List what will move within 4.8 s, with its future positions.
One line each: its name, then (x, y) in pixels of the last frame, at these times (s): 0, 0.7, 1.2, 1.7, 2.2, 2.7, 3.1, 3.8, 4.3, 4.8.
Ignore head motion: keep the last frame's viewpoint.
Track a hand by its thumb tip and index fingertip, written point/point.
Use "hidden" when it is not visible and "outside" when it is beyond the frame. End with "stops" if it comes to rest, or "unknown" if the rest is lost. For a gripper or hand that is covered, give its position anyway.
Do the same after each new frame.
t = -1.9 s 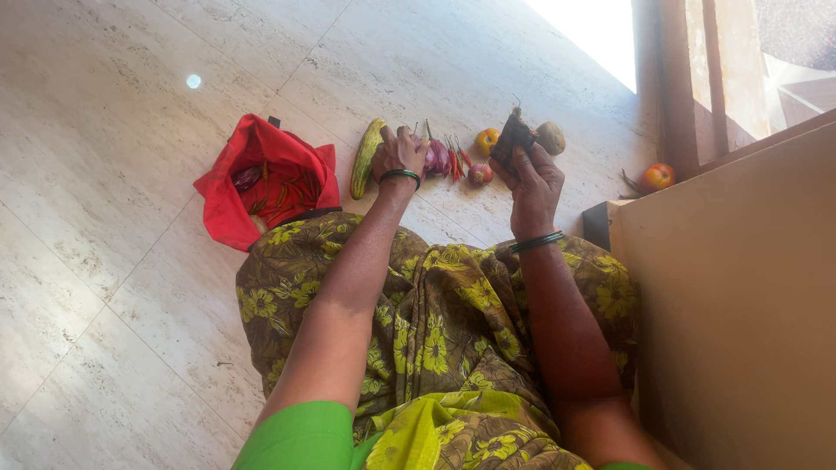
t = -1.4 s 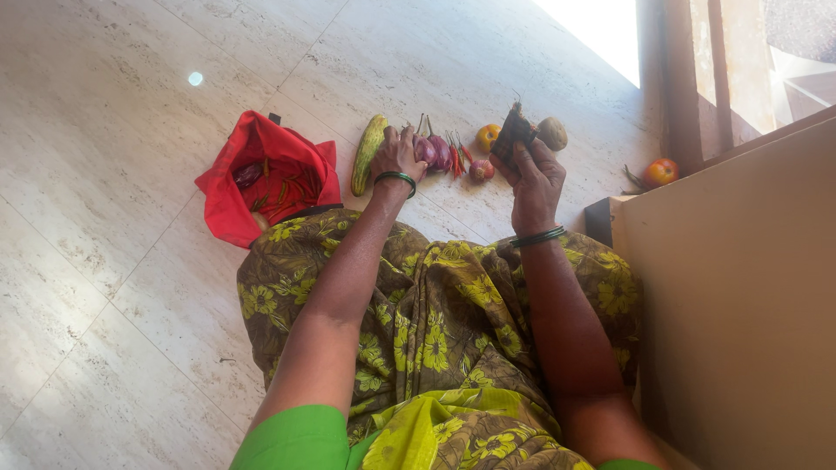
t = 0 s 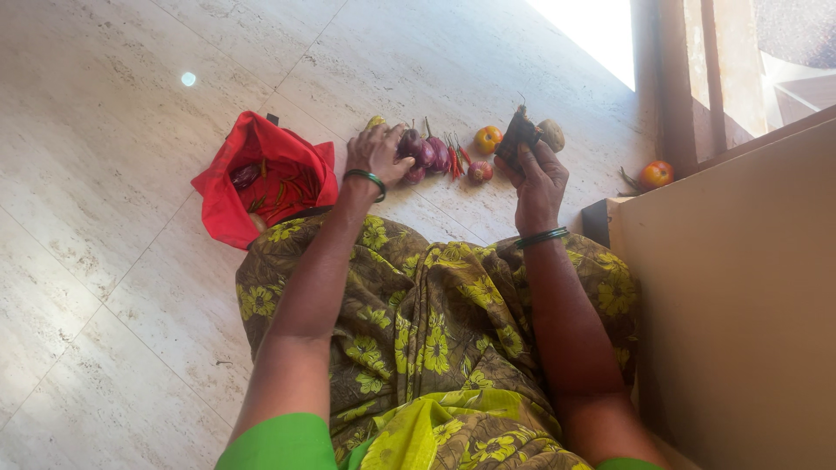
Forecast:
dark folded cloth: (517, 137) (517, 142) (517, 141) (514, 142) (508, 146) (511, 144) (508, 143) (429, 186) (426, 190) (439, 196)
small dark purple eggplant: (410, 140) (389, 110) stops
small bunch of red chilies: hidden hidden hidden hidden hidden (245, 185) (259, 180) (416, 199) stops
left hand: (411, 162)/(399, 124) (276, 226)/(273, 209) (263, 227)/(254, 213) (259, 214)/(244, 198) (266, 218)/(257, 214) (256, 200)/(254, 204) (253, 192)/(253, 189) (405, 204)/(408, 204) stops
right hand: (526, 146)/(519, 132) (525, 150)/(519, 138) (524, 151)/(519, 138) (521, 151)/(515, 139) (516, 153)/(510, 141) (518, 152)/(511, 140) (514, 152)/(508, 139) (441, 188)/(426, 183) (432, 193)/(422, 190) (434, 204)/(433, 191)

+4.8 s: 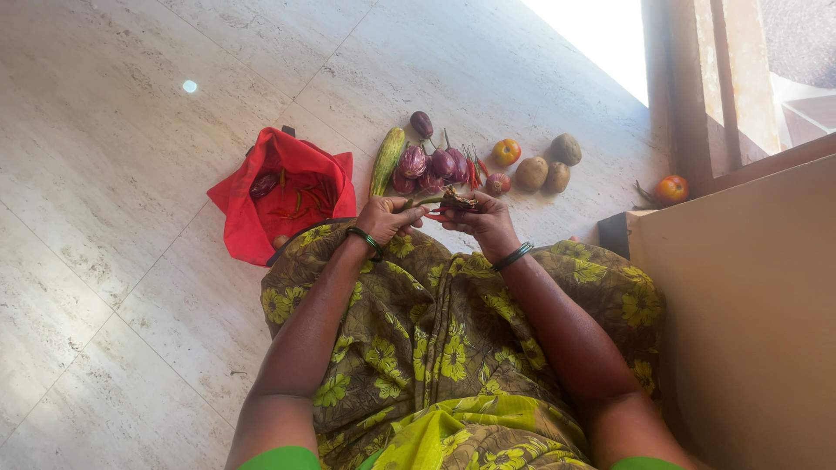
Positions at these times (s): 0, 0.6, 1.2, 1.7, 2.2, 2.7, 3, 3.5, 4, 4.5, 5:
dark folded cloth: (457, 204) (477, 185) (466, 201) (466, 199) (465, 197) (463, 194) (461, 197) (467, 203) (467, 198) (463, 198) (474, 187)
small bunch of red chilies: (435, 210) (453, 197) (449, 204) (445, 205) (446, 209) (447, 208) (444, 206) (448, 210) (447, 210) (446, 210) (447, 198)
left hand: (423, 210)/(424, 213) (402, 198)/(397, 185) (439, 200)/(442, 195) (434, 195)/(439, 192) (447, 204)/(447, 198) (442, 199)/(440, 189) (435, 194)/(434, 189) (444, 202)/(445, 199) (447, 201)/(447, 202) (443, 197)/(441, 199) (432, 187)/(429, 190)
right hand: (452, 212)/(451, 199) (471, 195)/(474, 185) (462, 208)/(465, 198) (463, 206)/(464, 198) (459, 209)/(457, 198) (460, 206)/(458, 194) (460, 208)/(458, 197) (461, 209)/(461, 199) (460, 209)/(462, 201) (462, 208)/(463, 198) (472, 195)/(472, 184)

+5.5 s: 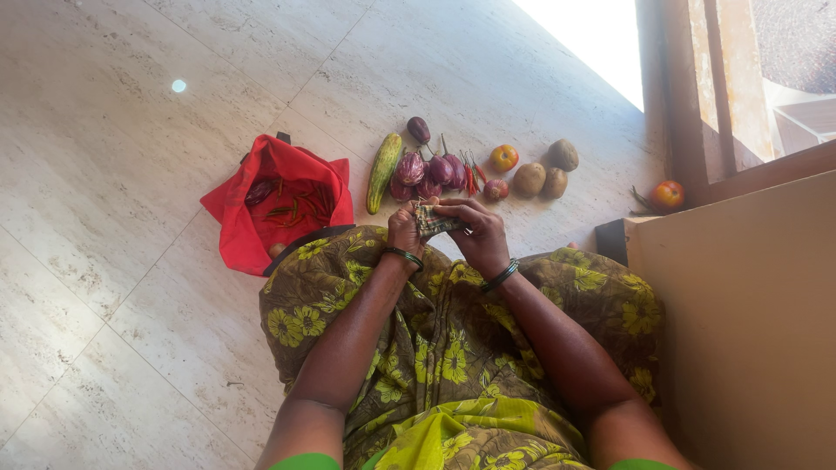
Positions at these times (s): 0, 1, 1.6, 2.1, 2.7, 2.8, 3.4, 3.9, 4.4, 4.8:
dark folded cloth: (436, 221) (462, 204) (458, 204) (464, 206) (449, 210) (452, 209) (443, 204) (438, 209) (447, 201) (439, 208)
small bunch of red chilies: (421, 209) (448, 211) (450, 213) (455, 222) (427, 203) (427, 203) hidden hidden hidden hidden
right hand: (445, 228)/(436, 206) (459, 210)/(456, 203) (459, 211)/(451, 194) (461, 212)/(454, 201) (455, 221)/(444, 196) (457, 219)/(447, 200) (453, 219)/(445, 191) (451, 221)/(441, 201) (451, 217)/(446, 193) (450, 219)/(440, 204)

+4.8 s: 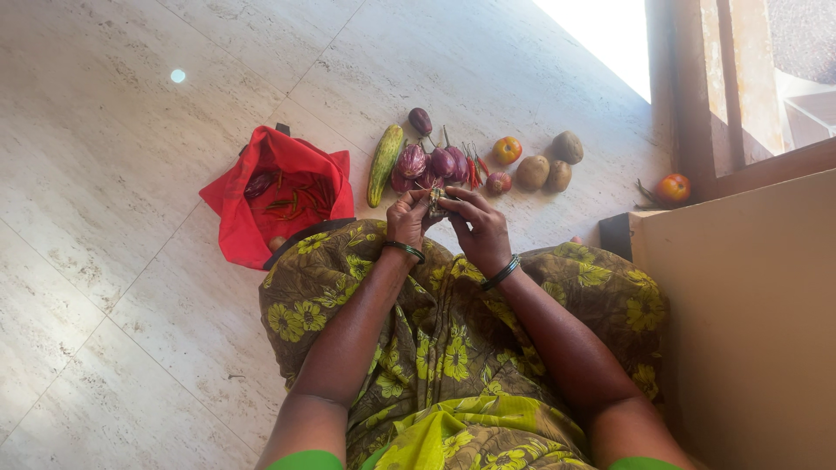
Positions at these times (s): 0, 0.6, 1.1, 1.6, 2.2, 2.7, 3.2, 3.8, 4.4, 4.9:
dark folded cloth: (439, 204) (464, 199) (468, 203) (463, 203) (451, 199) (457, 205) (556, 149) (576, 146) (573, 148) (566, 154)
small bunch of red chilies: hidden (448, 205) (437, 194) (436, 196) (436, 195) (436, 194) (461, 192) (493, 165) (483, 169) (483, 169)
left hand: (427, 194)/(429, 192) (442, 198)/(441, 195) (422, 185)/(418, 187) (426, 186)/(423, 189) (437, 198)/(439, 198) (425, 188)/(425, 191) (447, 180)/(443, 181) (484, 151)/(481, 150) (409, 145)/(406, 138) (268, 188)/(266, 185)
right hand: (449, 214)/(440, 199) (460, 207)/(458, 195) (464, 208)/(461, 195) (459, 210)/(456, 197) (448, 211)/(448, 187) (455, 208)/(454, 199) (562, 152)/(565, 144) (581, 152)/(584, 144) (577, 148)/(580, 145) (568, 153)/(572, 152)

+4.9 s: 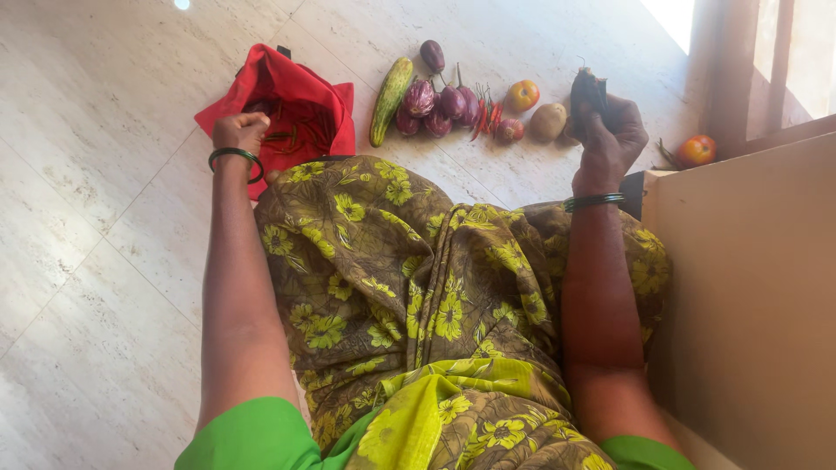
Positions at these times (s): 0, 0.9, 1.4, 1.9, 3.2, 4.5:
dark folded cloth: (588, 101) (574, 105) (575, 101) (524, 118) (490, 121) (461, 130)
glossy purple eggplant: hidden hidden (261, 127) (446, 122) (480, 136) (456, 134)
left hand: (269, 119)/(266, 115) (315, 163)/(320, 162) (275, 127)/(258, 123) (428, 123)/(450, 104) (477, 154)/(472, 107) (444, 126)/(458, 128)
right hand: (590, 99)/(595, 99) (578, 107)/(584, 101) (579, 102)/(584, 97) (533, 122)/(534, 105) (500, 133)/(495, 110) (480, 151)/(465, 133)

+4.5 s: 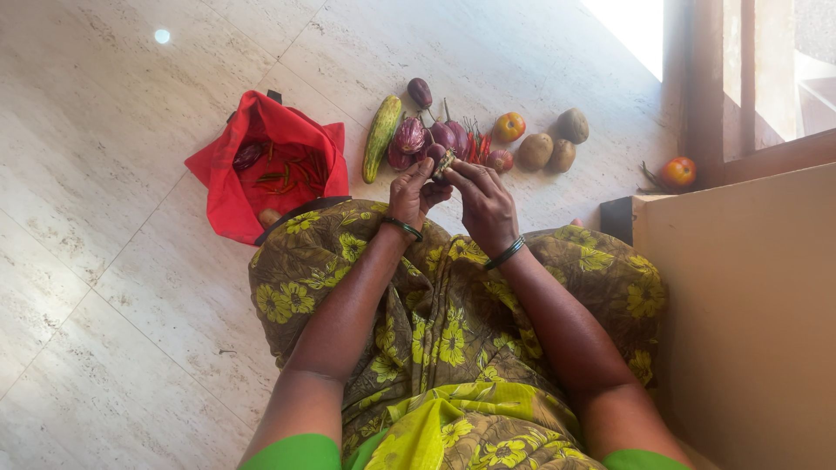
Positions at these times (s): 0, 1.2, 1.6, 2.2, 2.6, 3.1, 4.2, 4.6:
dark folded cloth: (444, 166) (459, 158) (448, 166) (455, 159) (462, 157) (442, 167) (450, 171) (463, 172)
glossy purple eggplant: (438, 167) (451, 182) (438, 165) (453, 179) (450, 181) (431, 165) (445, 182) (461, 192)
left hand: (426, 161)/(439, 161) (444, 169)/(456, 165) (431, 160)/(441, 153) (443, 171)/(453, 157) (440, 169)/(449, 159) (424, 161)/(432, 150) (439, 173)/(445, 160) (452, 184)/(460, 166)
right hand: (463, 184)/(448, 169) (472, 172)/(463, 157) (464, 179)/(450, 165) (470, 177)/(455, 160) (473, 172)/(461, 156) (461, 184)/(446, 170) (469, 180)/(455, 159) (478, 177)/(462, 153)

